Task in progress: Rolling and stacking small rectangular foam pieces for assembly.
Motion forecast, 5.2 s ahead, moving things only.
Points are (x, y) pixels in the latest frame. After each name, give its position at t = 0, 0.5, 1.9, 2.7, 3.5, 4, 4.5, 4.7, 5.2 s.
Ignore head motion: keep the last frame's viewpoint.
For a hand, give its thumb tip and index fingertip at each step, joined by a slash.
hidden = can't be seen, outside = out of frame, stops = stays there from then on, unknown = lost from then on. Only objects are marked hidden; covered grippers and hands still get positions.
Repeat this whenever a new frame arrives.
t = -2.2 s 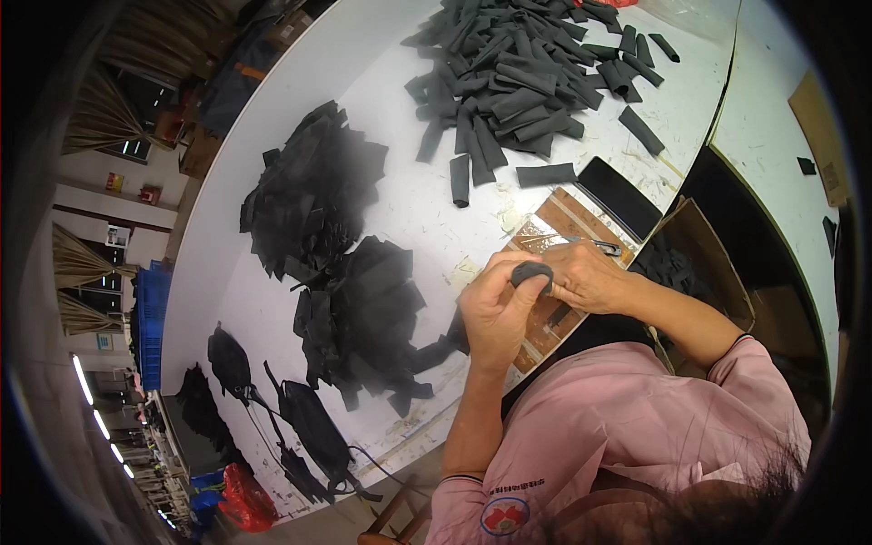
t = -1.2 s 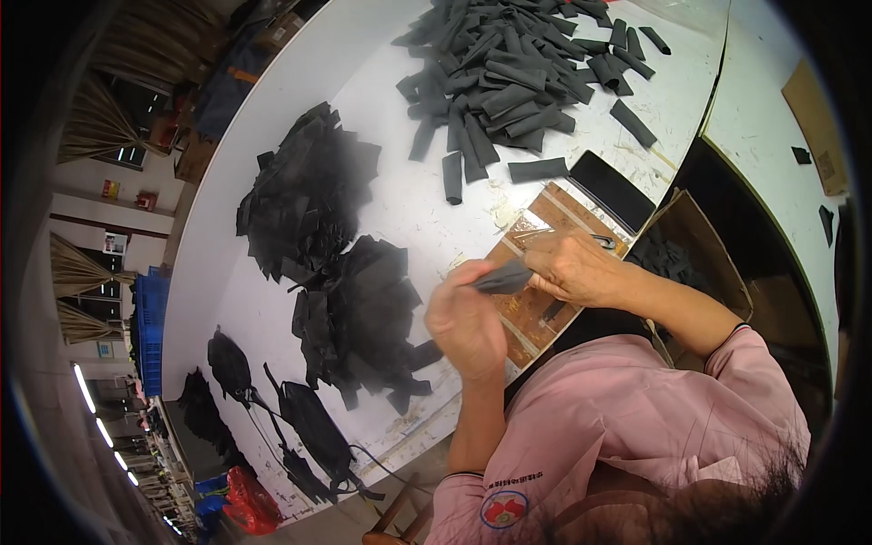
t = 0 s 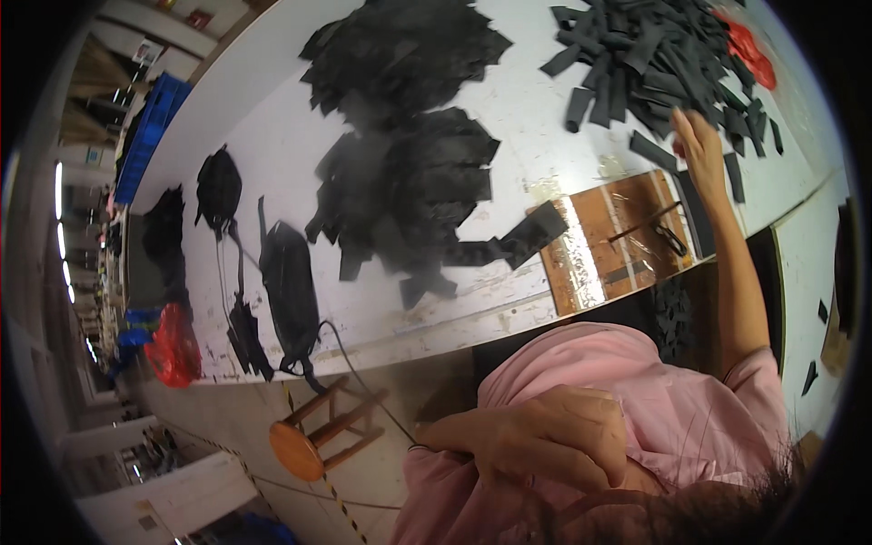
dark gray fabric sleeve piece: (534, 233) (534, 233) (554, 247) (620, 262) (600, 245) (599, 233) (641, 296) (636, 234) (682, 278)
left hand: (558, 496)/(586, 474) (593, 446)/(591, 443) (543, 249)/(539, 233) (610, 268)/(606, 275) (604, 270)/(602, 262) (609, 263)/(606, 245) (632, 298)/(639, 257) (633, 277)/(630, 251) (664, 241)/(667, 231)
right hand: (672, 113)/(675, 137) (630, 253)/(633, 258) (594, 289)/(597, 268) (616, 272)/(630, 268) (613, 280)/(620, 266) (615, 260)/(614, 256) (646, 260)/(639, 275) (654, 255)/(651, 262) (688, 232)/(679, 243)

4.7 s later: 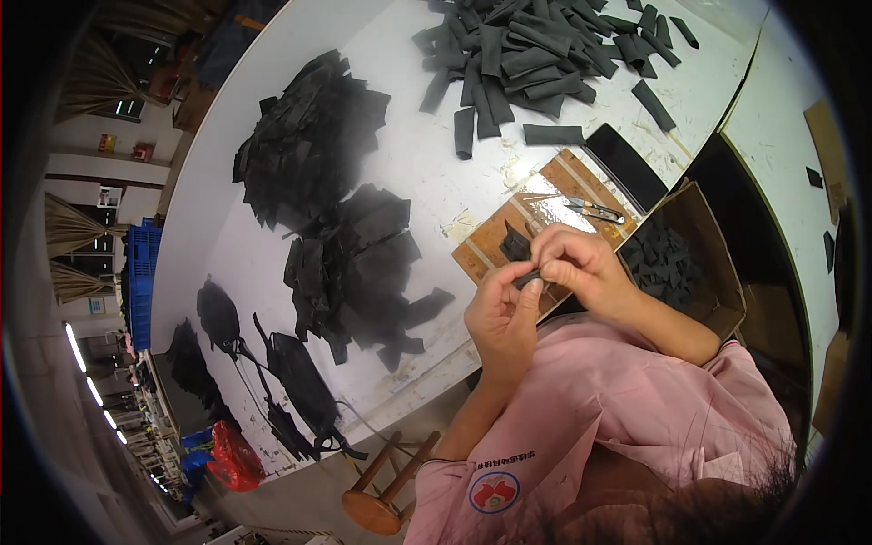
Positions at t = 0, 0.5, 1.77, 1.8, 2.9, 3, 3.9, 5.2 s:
dark gray fabric sleeve piece: (520, 256) (536, 307) (514, 242) (513, 243) (498, 69) hidden hidden hidden
dark gray fabric sleeve piece: (428, 307) (428, 307) (428, 307) (428, 307) (440, 296) (438, 300) (481, 286) (505, 288)
left hand: (542, 291)/(532, 267) (506, 281)/(510, 267) (495, 245)/(500, 236) (507, 245)/(511, 235) (438, 289)/(428, 280) (430, 300)/(421, 294) (448, 283)/(452, 272) (453, 287)/(457, 282)
right hand: (544, 269)/(549, 273) (538, 253)/(546, 260) (533, 254)/(546, 234) (533, 255)/(546, 236) (516, 114)/(532, 134) (539, 108)/(545, 129) (508, 300)/(523, 313) (522, 289)/(536, 293)

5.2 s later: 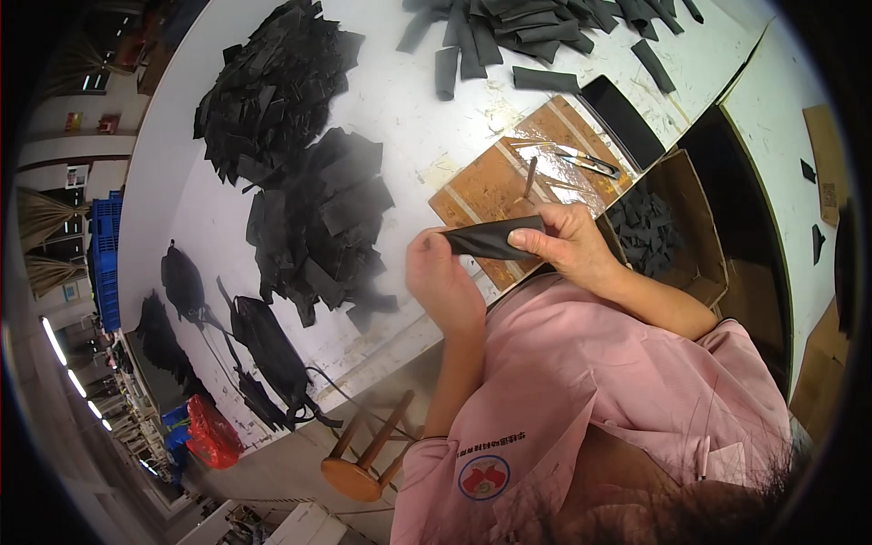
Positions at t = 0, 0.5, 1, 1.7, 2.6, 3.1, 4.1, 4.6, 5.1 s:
dark gray fabric sleeve piece: (492, 238) (483, 235) (505, 215) (509, 223) (488, 209) (501, 214) (538, 233) (558, 309) (487, 168)
left hand: (432, 236)/(438, 231) (427, 242)/(432, 233) (502, 228)/(493, 227) (501, 227)/(499, 226) (498, 236)/(486, 218) (489, 232)/(478, 214) (518, 222)/(513, 212) (517, 277)/(545, 236) (464, 170)/(470, 141)
right hand: (513, 240)/(528, 245) (501, 242)/(519, 250) (520, 235)/(535, 227) (524, 247)/(537, 237) (522, 226)/(522, 220) (515, 215)/(517, 232) (549, 211)/(559, 210) (561, 222)/(559, 225) (504, 145)/(522, 172)

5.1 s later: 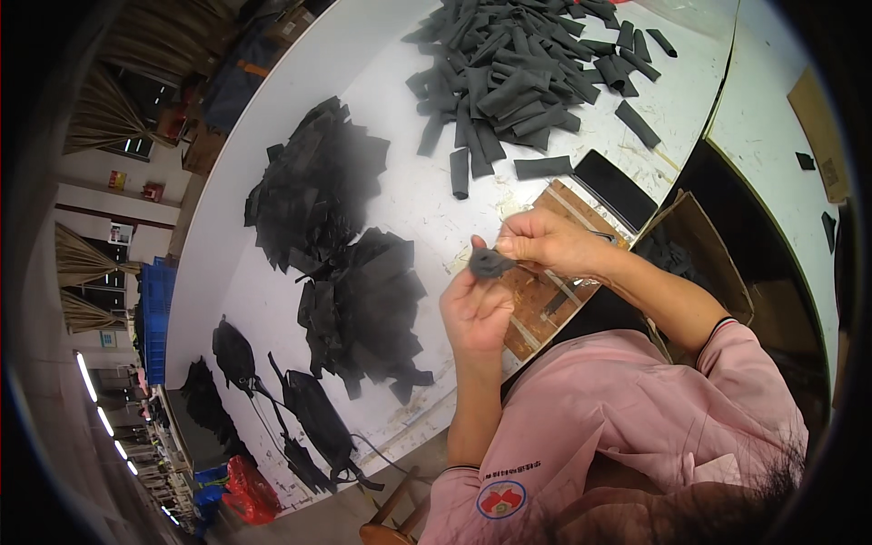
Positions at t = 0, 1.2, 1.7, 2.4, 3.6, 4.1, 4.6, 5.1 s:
dark gray fabric sleeve piece: (488, 263) (517, 274) (486, 276) (527, 265) (518, 272) hidden hidden hidden
bunch of flat black fabric pieces: hidden hidden hidden hidden hidden hidden (378, 260) (391, 247)
left hand: (472, 266)/(473, 242) (507, 272)/(504, 255) (486, 277)/(483, 275) (537, 266)/(532, 262) (495, 293)/(493, 279) (473, 502)/(459, 506) (386, 272)/(355, 271) (388, 252)/(372, 251)
right hand: (497, 244)/(516, 262) (519, 251)/(522, 266) (522, 288)/(528, 261) (529, 278)/(535, 270) (540, 265)/(545, 264) (560, 220)/(562, 232) (552, 244)/(559, 244) (550, 246)/(559, 247)

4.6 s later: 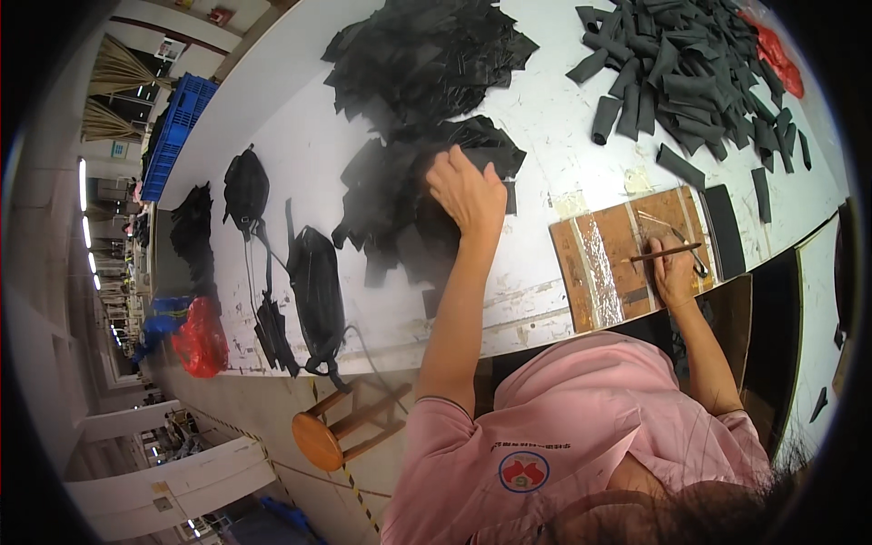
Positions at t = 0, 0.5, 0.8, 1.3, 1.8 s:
bunch of flat black fabric pieces: (488, 153) (490, 147) (479, 136) (555, 178) (569, 259)
left hand: (488, 169)/(457, 150) (485, 151)/(468, 141) (497, 141)/(487, 137) (565, 199)/(569, 190) (529, 194)/(516, 180)

